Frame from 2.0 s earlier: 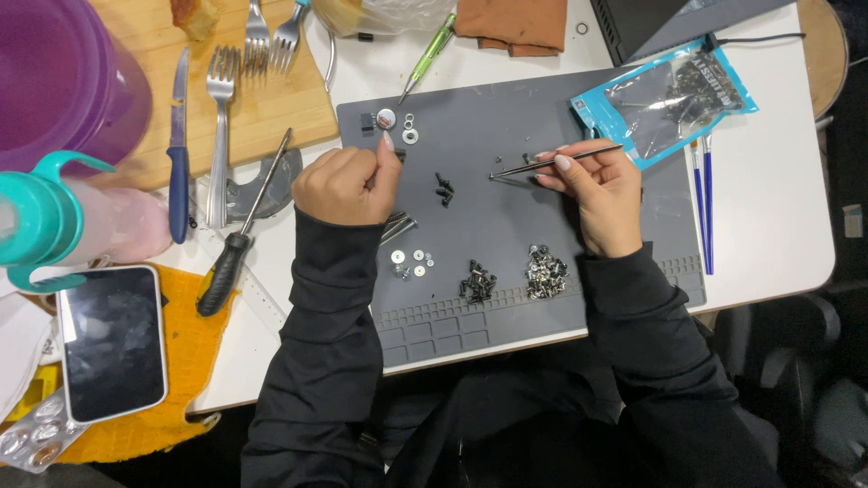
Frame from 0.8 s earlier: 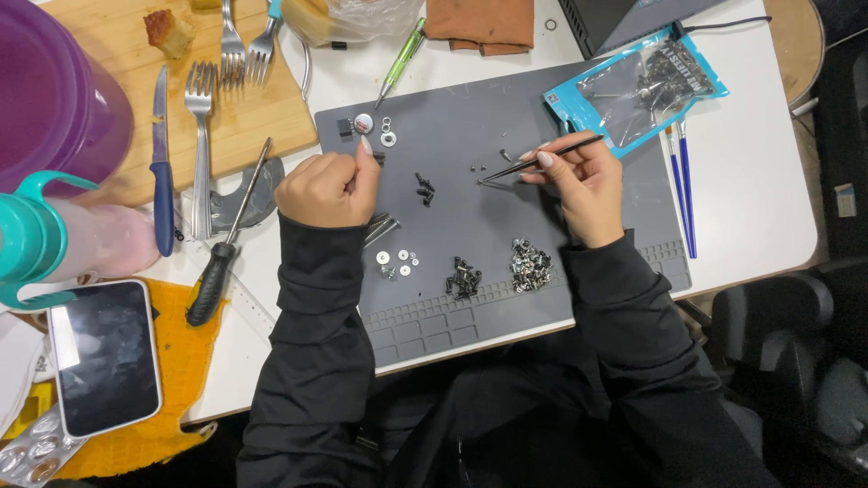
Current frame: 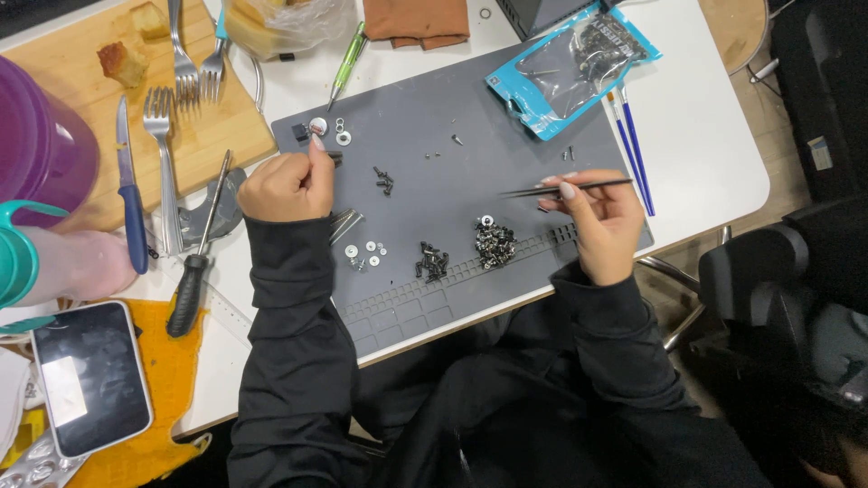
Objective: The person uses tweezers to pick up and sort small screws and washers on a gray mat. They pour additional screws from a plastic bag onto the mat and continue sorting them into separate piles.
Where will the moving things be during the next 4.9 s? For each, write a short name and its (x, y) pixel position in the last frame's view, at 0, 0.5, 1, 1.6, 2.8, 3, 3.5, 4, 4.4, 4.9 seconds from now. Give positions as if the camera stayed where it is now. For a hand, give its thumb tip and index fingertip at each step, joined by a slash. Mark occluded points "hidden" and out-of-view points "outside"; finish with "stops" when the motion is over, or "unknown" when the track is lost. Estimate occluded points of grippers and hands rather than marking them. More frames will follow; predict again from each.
black metal tweezers: (567, 188) (492, 141) (508, 148) (524, 180) (475, 139) (483, 140) (538, 181) (556, 189) (514, 132) (508, 135)
left hand: (307, 144)/(312, 192) (316, 147)/(317, 193) (314, 146)/(316, 191) (316, 151)/(316, 197) (326, 148)/(326, 192) (327, 148)/(328, 194) (325, 148)/(328, 195) (325, 150)/(319, 203) (325, 148)/(317, 201) (341, 162)/(329, 213)
right hand: (567, 184)/(570, 180) (491, 139)/(494, 132) (508, 141)/(509, 137) (514, 176)/(514, 174) (473, 138)/(475, 137) (484, 133)/(486, 132) (541, 172)/(542, 171) (556, 184)/(559, 181) (515, 128)/(522, 128) (504, 128)/(510, 132)

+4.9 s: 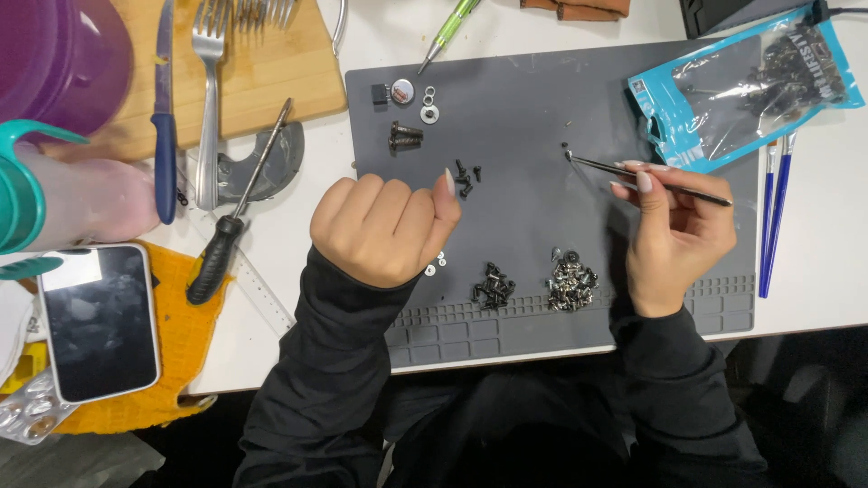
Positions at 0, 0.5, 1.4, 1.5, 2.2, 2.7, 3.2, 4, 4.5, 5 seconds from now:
black metal tweezers: (651, 180) (666, 300) (650, 237) (649, 204) (637, 158) (632, 166) (653, 155) (653, 123) (660, 128) (655, 139)
left hand: (438, 178)/(405, 238) (445, 183)/(408, 240) (441, 197)/(393, 257) (435, 199)/(393, 257) (430, 187)/(389, 248) (356, 205)/(395, 194) (394, 159)/(410, 136) (429, 167)/(425, 162) (432, 163)/(427, 161) (431, 158)/(427, 156)
right hand: (649, 169)/(656, 177) (653, 287)/(663, 293) (645, 228)/(661, 230) (647, 196)/(664, 200) (640, 150)/(654, 154) (637, 158)/(639, 157) (650, 153)/(653, 152) (672, 115)/(652, 119) (678, 117)/(659, 123) (674, 126)/(655, 132)

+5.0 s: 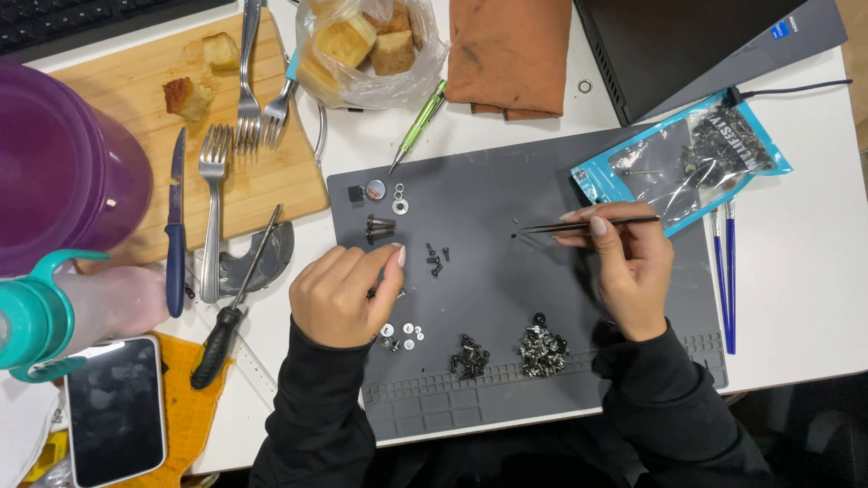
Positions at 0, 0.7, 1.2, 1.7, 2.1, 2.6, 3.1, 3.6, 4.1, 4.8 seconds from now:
black metal tweezers: (589, 225) (570, 234) (496, 221) (396, 169) (394, 175) (386, 186) (554, 200) (564, 231) (561, 237) (552, 239)
left hand: (397, 253)/(394, 251) (370, 260)/(367, 262) outside/(198, 421) (241, 477)/outside outside outside outside outside (309, 467)/outside (314, 446)/(323, 455)
right hand: (601, 215)/(589, 218) (572, 225)/(570, 232) (497, 211)/(506, 207) (385, 161)/(400, 157) (383, 170)/(393, 170) (379, 180)/(386, 190) (556, 193)/(554, 190) (568, 227)/(566, 228) (565, 232)/(564, 234) (553, 231)/(549, 235)

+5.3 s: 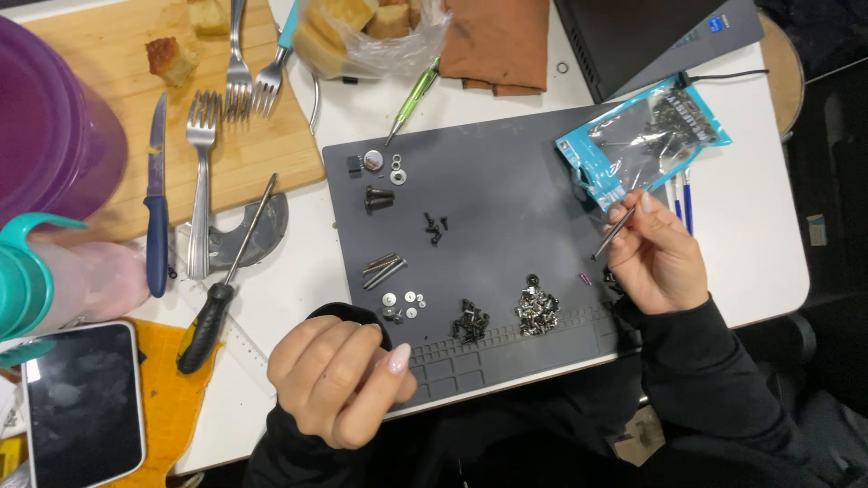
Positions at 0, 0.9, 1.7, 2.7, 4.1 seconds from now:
black metal tweezers: (618, 226) (649, 306) (636, 330) (655, 319) (681, 318)
left hand: (376, 361)/(395, 360) (419, 307)/(413, 270) (418, 375)/(439, 365) (391, 386)/(410, 377) (399, 383)/(418, 374)
right hand: (638, 208)/(630, 204) (662, 302)/(653, 299) (648, 330)/(638, 330) (660, 319)/(660, 314) (692, 317)/(687, 312)

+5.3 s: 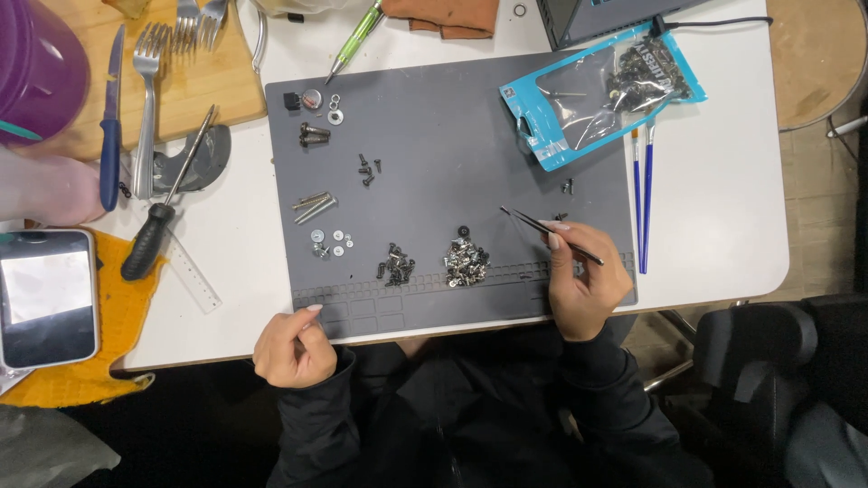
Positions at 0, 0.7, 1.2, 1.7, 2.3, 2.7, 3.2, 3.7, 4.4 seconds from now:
black metal tweezers: (553, 236) (581, 261) (594, 300) (780, 218) (696, 187) hidden hidden hidden hidden
blue and clear plastic screw bag: (601, 94) (601, 94) (601, 94) (601, 94) (605, 102) (587, 97) (564, 114) (548, 110) (551, 91)
small purple screw: (506, 210) (515, 246) (521, 276) stops
left hand: (297, 314)/(317, 309) (295, 319)/(314, 314) (289, 327)/(307, 313) (395, 314)/(398, 294) (512, 139)/(518, 118) (507, 118)/(510, 119) (471, 149)/(472, 148) (456, 157)/(460, 152) (453, 157)/(457, 154)
right hand: (556, 231)/(559, 229) (586, 252)/(587, 254) (601, 299)/(598, 297) (825, 200)/(794, 209) (723, 89)/(726, 81) (674, 59)/(672, 66) (661, 64)/(654, 71) (648, 53)/(642, 61) (664, 13)/(658, 25)

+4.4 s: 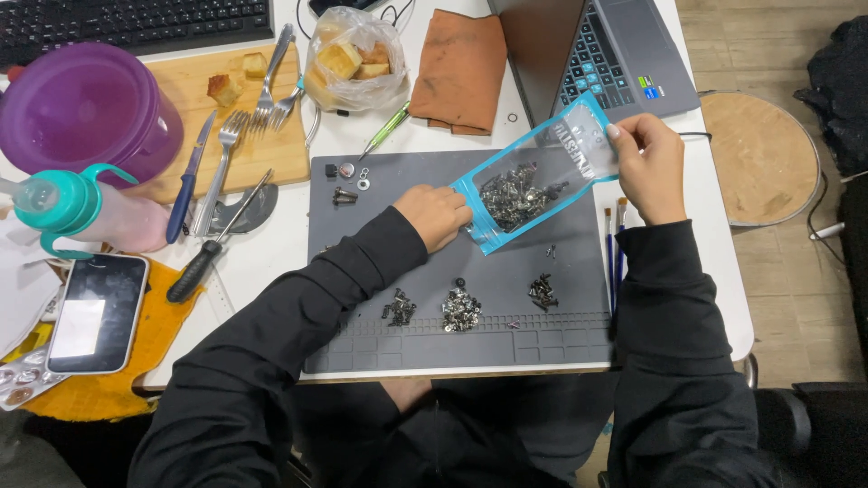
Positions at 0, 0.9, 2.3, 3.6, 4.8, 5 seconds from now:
black metal tweezers: hidden hidden hidden (665, 250) (522, 266) (504, 250)
blue and clear plastic screw bag: (534, 175) (539, 161) (566, 177) stops
left hand: (457, 222)/(460, 219) (453, 215)/(452, 219) (482, 187)/(486, 195) (366, 242)/(367, 243) (328, 303)/(335, 306) (315, 304)/(323, 309)
right hand: (615, 125)/(612, 133) (621, 115)/(621, 126) (638, 155)/(638, 165) (694, 285)/(699, 294) (519, 267)/(529, 273) (498, 250)/(506, 259)

